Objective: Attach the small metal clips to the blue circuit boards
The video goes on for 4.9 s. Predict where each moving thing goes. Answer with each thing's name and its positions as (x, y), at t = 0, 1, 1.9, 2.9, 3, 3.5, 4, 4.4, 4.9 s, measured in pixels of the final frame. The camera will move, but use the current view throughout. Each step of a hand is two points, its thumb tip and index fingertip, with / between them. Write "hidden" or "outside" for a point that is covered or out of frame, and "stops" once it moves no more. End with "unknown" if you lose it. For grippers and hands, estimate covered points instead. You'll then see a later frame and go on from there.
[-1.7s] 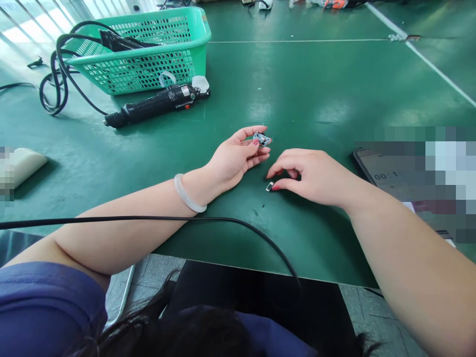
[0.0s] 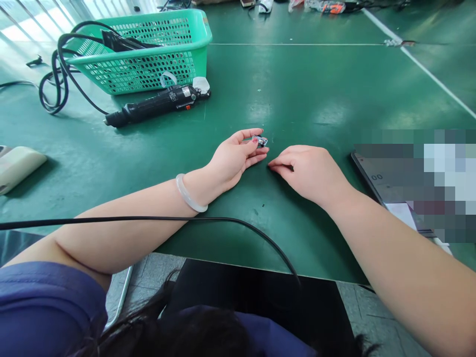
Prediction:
small blue circuit board: (260, 142) (264, 148) (267, 153) (267, 152) (267, 151) (267, 150) (267, 149) (263, 147) (210, 135)
rectangular metal clip: (284, 160) (279, 162) (270, 152) (267, 152) (267, 151) (267, 150) (267, 149) hidden hidden
left hand: (256, 141)/(261, 132) (258, 148)/(267, 140) (263, 154)/(273, 145) (263, 151)/(271, 144) (263, 152)/(271, 144) (263, 157)/(271, 143) (263, 160)/(270, 141) (269, 147)/(278, 142) (219, 144)/(223, 137)
right hand: (277, 162)/(269, 168) (291, 157)/(284, 164) (280, 148)/(274, 155) (277, 155)/(270, 150) (278, 154)/(270, 151) (277, 152)/(270, 148) (278, 150)/(271, 147) (273, 151)/(268, 153) (270, 154)/(271, 149)

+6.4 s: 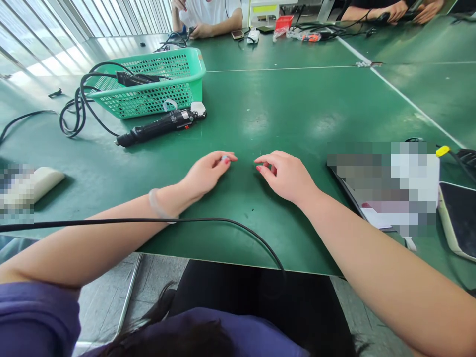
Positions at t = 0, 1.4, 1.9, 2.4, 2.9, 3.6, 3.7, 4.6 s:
small blue circuit board: (225, 159) (253, 159) (256, 160) (254, 160) (249, 156) (254, 160) (255, 161) (261, 163)
small bent metal clip: hidden (267, 179) (267, 179) (267, 179) (267, 179) (263, 161) stops
left hand: (229, 158)/(234, 160) (261, 170)/(265, 150) (263, 172)/(266, 153) (259, 167)/(264, 152) (245, 152)/(251, 152) (255, 159)/(253, 157) (258, 162)/(256, 157) (261, 165)/(267, 157)
right hand: (260, 166)/(254, 164) (265, 162)/(263, 161) (261, 159)/(262, 163) (262, 160)/(265, 165) (267, 174)/(265, 175) (263, 160)/(264, 158) (265, 159)/(265, 157) (268, 160)/(266, 162)

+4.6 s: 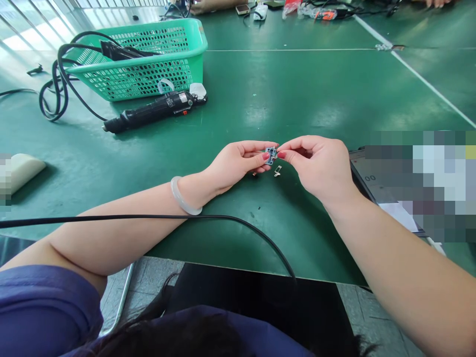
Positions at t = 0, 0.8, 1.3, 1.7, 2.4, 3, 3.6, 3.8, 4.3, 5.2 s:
small blue circuit board: (271, 155) (268, 151) (265, 151) (269, 153) (269, 156) (257, 144) (266, 155) (266, 155) (265, 154) (253, 142)
small bent metal clip: (277, 174) (277, 174) (277, 174) (277, 174) (277, 174) (278, 174) (277, 155) (272, 154) hidden hidden
left hand: (272, 157)/(278, 148) (269, 153)/(276, 145) (269, 154)/(276, 146) (271, 164)/(279, 142) (274, 164)/(278, 153) (260, 146)/(261, 141) (266, 154)/(266, 148) (270, 156)/(265, 151) (271, 158)/(272, 148) (254, 145)/(253, 135)
right hand: (280, 152)/(277, 153) (276, 154)/(274, 158) (275, 156)/(271, 157) (280, 154)/(276, 156) (275, 157)/(274, 160) (280, 174)/(277, 172) (279, 156)/(276, 157) (280, 154)/(272, 154) (277, 151)/(269, 154) (257, 173)/(256, 178)

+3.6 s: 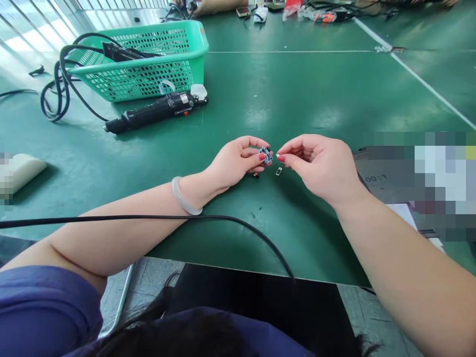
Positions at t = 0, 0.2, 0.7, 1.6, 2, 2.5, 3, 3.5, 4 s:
small blue circuit board: (266, 156) (267, 156) (265, 154) (253, 143) (264, 151) (271, 159) (259, 147) (258, 148) (264, 155)
tiny copper part: (256, 176) (256, 176) (256, 176) (255, 176) (281, 153) (274, 160) hidden hidden hidden
left hand: (267, 155)/(267, 149) (270, 156)/(266, 151) (272, 158)/(273, 148) (255, 146)/(254, 135) (265, 153)/(267, 144) (280, 158)/(283, 155) (260, 148)/(263, 142) (263, 153)/(258, 143) (270, 163)/(260, 152)
right hand: (280, 157)/(277, 157) (281, 155)/(272, 155) (278, 151)/(270, 154) (258, 173)/(257, 179) (287, 148)/(281, 158) (282, 151)/(274, 166) (280, 159)/(274, 162) (270, 167)/(267, 171) (277, 157)/(274, 160)

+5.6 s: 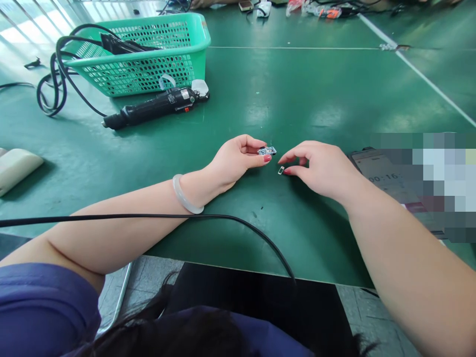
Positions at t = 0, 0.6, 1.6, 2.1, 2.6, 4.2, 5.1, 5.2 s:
small blue circuit board: (267, 151) (268, 151) (267, 152) (270, 158) (271, 159) (271, 153) (261, 151) (254, 150)
rectangular metal clip: (281, 170) (289, 163) (279, 166) (286, 152) (273, 159) (271, 153) hidden hidden
left hand: (272, 160)/(264, 148) (272, 160)/(264, 148) (273, 161)/(265, 148) (273, 167)/(267, 153) (274, 171)/(269, 154) (269, 168)/(270, 142) (270, 153)/(275, 150) (262, 154)/(267, 148)
right hand: (284, 168)/(281, 167) (296, 158)/(283, 166) (288, 163)/(282, 168) (299, 149)/(289, 158) (285, 153)/(277, 162) (277, 157)/(274, 154) (263, 162)/(267, 161) (263, 161)/(268, 156)

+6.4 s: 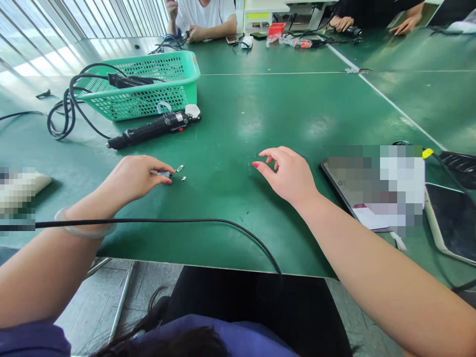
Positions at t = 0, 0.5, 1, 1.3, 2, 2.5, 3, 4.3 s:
small blue circuit board: (165, 175) (200, 163) (235, 157) (239, 163) (241, 165) (247, 168) (246, 169) (238, 164)
small dark metal clip: hidden hidden (248, 184) (246, 187) (248, 173) (252, 169) (250, 169) hidden
left hand: (171, 176)/(173, 171) (208, 166)/(209, 162) (240, 156)/(244, 153) (239, 158)/(246, 153) (246, 171)/(251, 157) (249, 178)/(257, 158) (248, 176)/(258, 161) (238, 165)/(242, 158)
right hand: (254, 164)/(259, 159) (257, 162)/(257, 160) (260, 179)/(255, 174) (250, 185)/(246, 190) (251, 174)/(246, 174) (256, 168)/(249, 172) (254, 169)/(250, 173) (255, 177)/(253, 184)

